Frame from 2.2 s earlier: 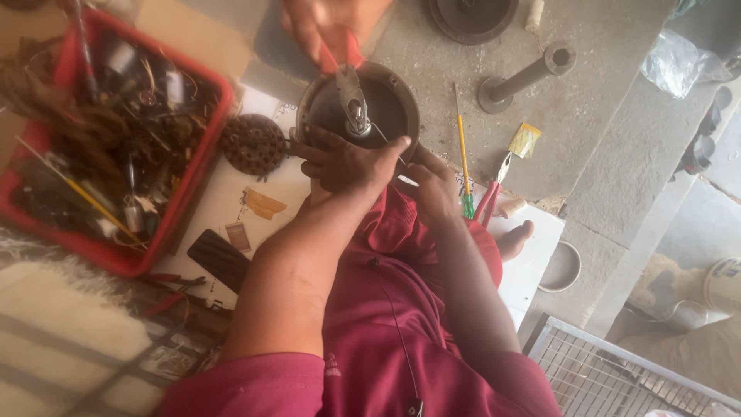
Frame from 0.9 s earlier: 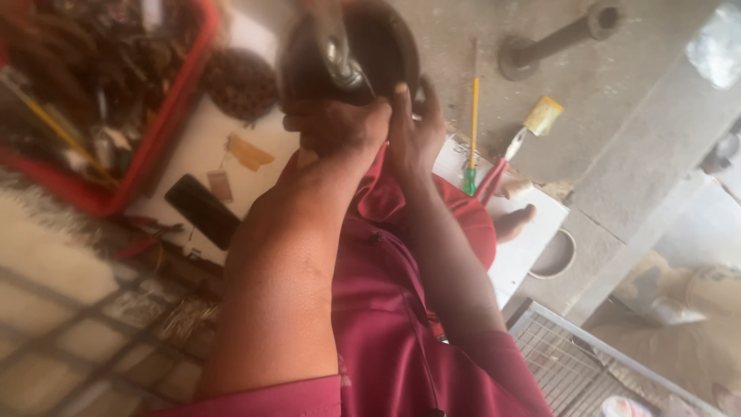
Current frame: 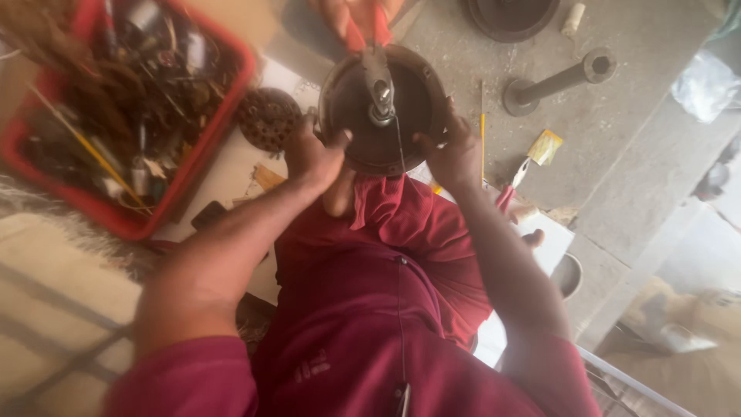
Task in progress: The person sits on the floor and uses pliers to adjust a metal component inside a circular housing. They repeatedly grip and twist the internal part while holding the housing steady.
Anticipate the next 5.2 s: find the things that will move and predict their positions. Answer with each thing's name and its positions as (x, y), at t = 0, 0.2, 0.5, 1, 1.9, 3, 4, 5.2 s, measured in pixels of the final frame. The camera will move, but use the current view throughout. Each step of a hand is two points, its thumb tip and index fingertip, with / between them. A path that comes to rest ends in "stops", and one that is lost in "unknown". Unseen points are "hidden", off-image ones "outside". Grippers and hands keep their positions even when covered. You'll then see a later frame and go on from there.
round dark metal fan housing with central shaft: (382, 111) (382, 126) (396, 147) (418, 145) (394, 146) (392, 120) (398, 135) (389, 118)
left hand: (349, 137)/(320, 121) (344, 124)/(336, 118) (371, 126)/(351, 101) (357, 107)/(357, 82) (360, 120)/(355, 96) (356, 156)/(336, 147) (374, 95)/(368, 85) (365, 80)/(366, 76)
right hand: (417, 136)/(447, 95) (411, 146)/(413, 133) (405, 153)/(413, 117) (429, 134)/(432, 110) (400, 195)/(413, 208) (408, 192)/(412, 189) (414, 196)/(415, 186) (387, 149)/(405, 93)

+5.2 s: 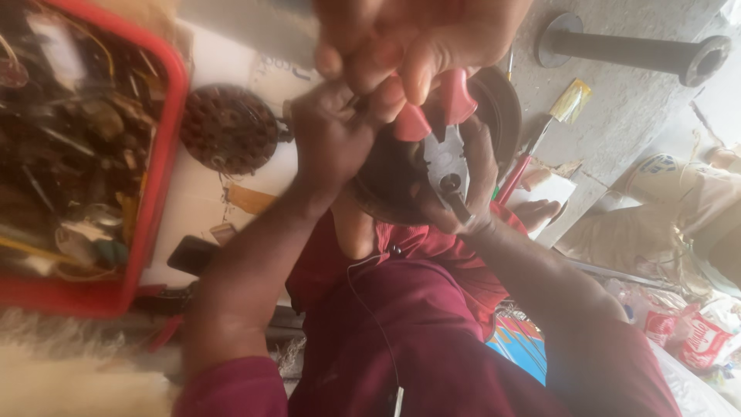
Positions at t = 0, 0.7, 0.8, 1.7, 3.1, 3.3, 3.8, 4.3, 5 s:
round dark metal fan housing with central shaft: (434, 145) (420, 143) (416, 134) (421, 127) (414, 131) (408, 119) (411, 130) (411, 146) (385, 134)
left hand: (397, 88)/(389, 64) (391, 167)/(361, 118) (377, 153)/(345, 103) (388, 68)/(369, 84) (363, 97)/(344, 70) (356, 145)/(322, 120) (371, 126)/(339, 85) (370, 96)/(366, 75) (330, 165)/(304, 146)
right hand: (427, 180)/(458, 102) (402, 170)/(418, 125) (423, 183)/(432, 126) (440, 187)/(441, 162) (425, 185)/(425, 170) (425, 186)/(429, 190) (435, 212)/(444, 215) (426, 213)/(425, 201) (375, 214)/(379, 224)

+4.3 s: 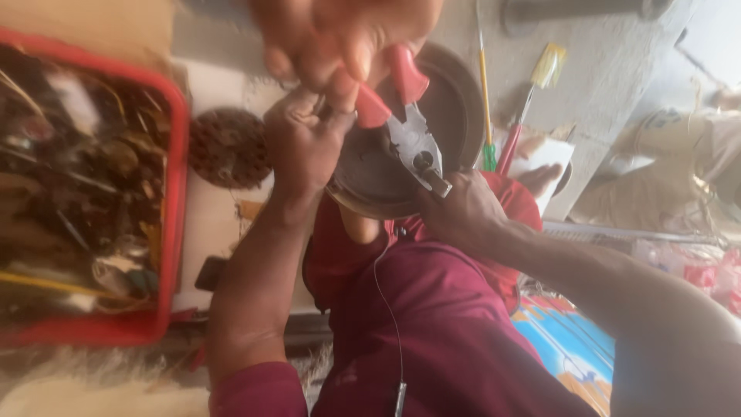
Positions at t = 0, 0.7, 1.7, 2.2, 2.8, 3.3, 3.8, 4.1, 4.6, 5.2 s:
round dark metal fan housing with central shaft: (402, 131) (374, 121) (425, 140) (421, 119) (384, 90) (368, 101) (371, 98) (362, 105) (349, 125) (342, 111)
left hand: (355, 87)/(348, 70) (327, 158)/(301, 146) (387, 88)/(381, 58) (354, 77)/(328, 77) (311, 78)/(287, 58) (304, 73)/(329, 48) (290, 66)/(334, 53) (282, 79)/(316, 57) unknown
right hand: (426, 194)/(424, 184) (377, 200)/(383, 211) (446, 202)/(449, 229) (425, 194)/(431, 232) (460, 173)/(448, 146) (396, 189)/(383, 81) (387, 195)/(391, 99) (376, 196)/(391, 108) (359, 166)/(356, 89) (342, 153)/(356, 76)

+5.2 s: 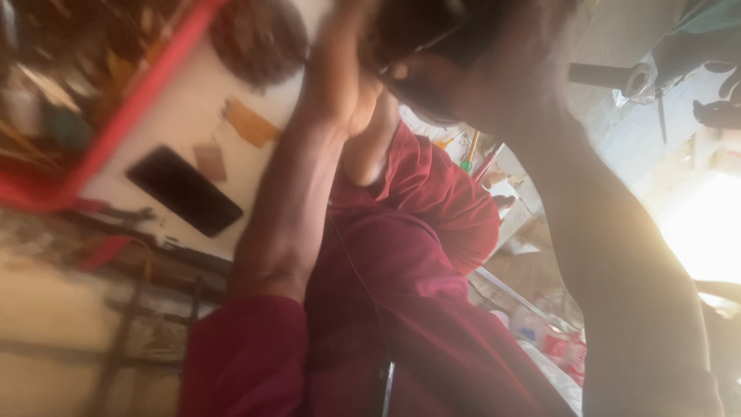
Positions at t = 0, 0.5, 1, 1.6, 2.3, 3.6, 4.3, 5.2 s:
round dark metal fan housing with central shaft: (434, 29) outside (448, 3) (471, 16) (504, 11) (536, 8) (470, 64) (439, 54)
left hand: (392, 22)/outside (431, 81)/(412, 35) (415, 54)/(420, 45) (467, 122)/(465, 96) (466, 65)/outside (488, 75)/outside (546, 4)/(449, 4) (524, 52)/(416, 57)
right hand: (415, 70)/outside (412, 62)/outside (388, 30)/outside (524, 31)/outside (502, 88)/(507, 52) (490, 98)/(501, 62) (435, 110)/(449, 80) (429, 97)/(404, 72)

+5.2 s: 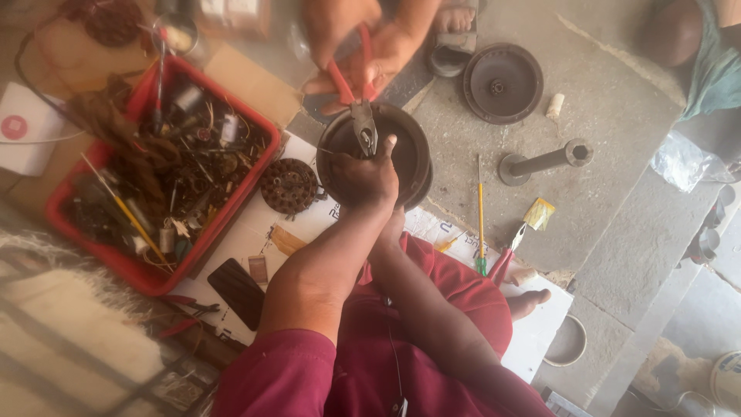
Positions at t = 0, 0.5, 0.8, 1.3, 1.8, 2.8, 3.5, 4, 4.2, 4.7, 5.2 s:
round dark metal fan housing with central shaft: (373, 158) (363, 151) (367, 146) (364, 141) (366, 144) (357, 139) (357, 141) (363, 145) (363, 148) (350, 140) (351, 142)
left hand: (394, 136)/(345, 157) (372, 120)/(324, 151) (366, 129)/(326, 131) (372, 131)/(331, 125) (377, 116)/(326, 116) (367, 134)/(323, 104) (361, 124)/(327, 106) (372, 137)/(335, 120) (370, 142)/(339, 123) (359, 132)/(324, 92) (359, 140)/(331, 114)
right hand: (393, 189)/(372, 178) (372, 193)/(362, 184) (360, 194)/(360, 185) (355, 195)/(354, 183) (357, 203)/(356, 190) (404, 186)/(398, 181) (317, 98)/(316, 110) (322, 114)/(318, 111) (331, 110)/(326, 114) (338, 115)/(336, 129) (326, 111)/(324, 117)

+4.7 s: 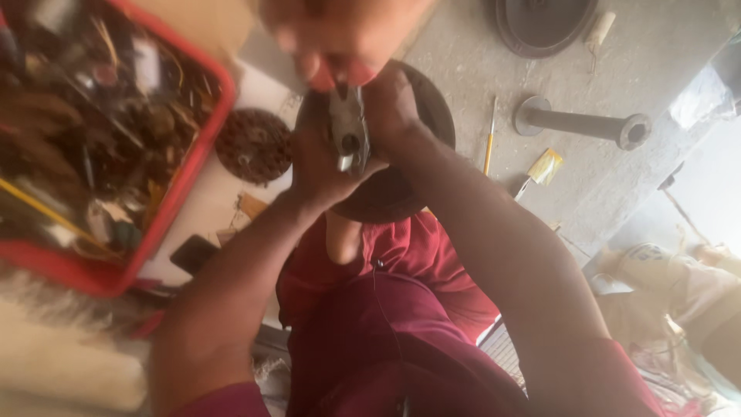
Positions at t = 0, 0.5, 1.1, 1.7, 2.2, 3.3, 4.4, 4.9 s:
round dark metal fan housing with central shaft: (375, 141) (378, 144) (380, 151) (363, 161) (365, 177) (368, 159) (408, 159) (403, 160)
left hand: (403, 160)/(348, 81) (390, 145)/(352, 106) (392, 144)/(352, 108) (413, 126)/(383, 88) (398, 125)/(377, 88) (375, 161)/(364, 126) (344, 108)/(352, 88) (365, 131)/(367, 128)
right hand: (353, 85)/(346, 99) (341, 90)/(335, 91) (327, 73)/(315, 97) (353, 98)/(343, 104) (344, 123)/(335, 128) (371, 116)/(365, 112) (437, 62)/(396, 91) (444, 74)/(397, 100)

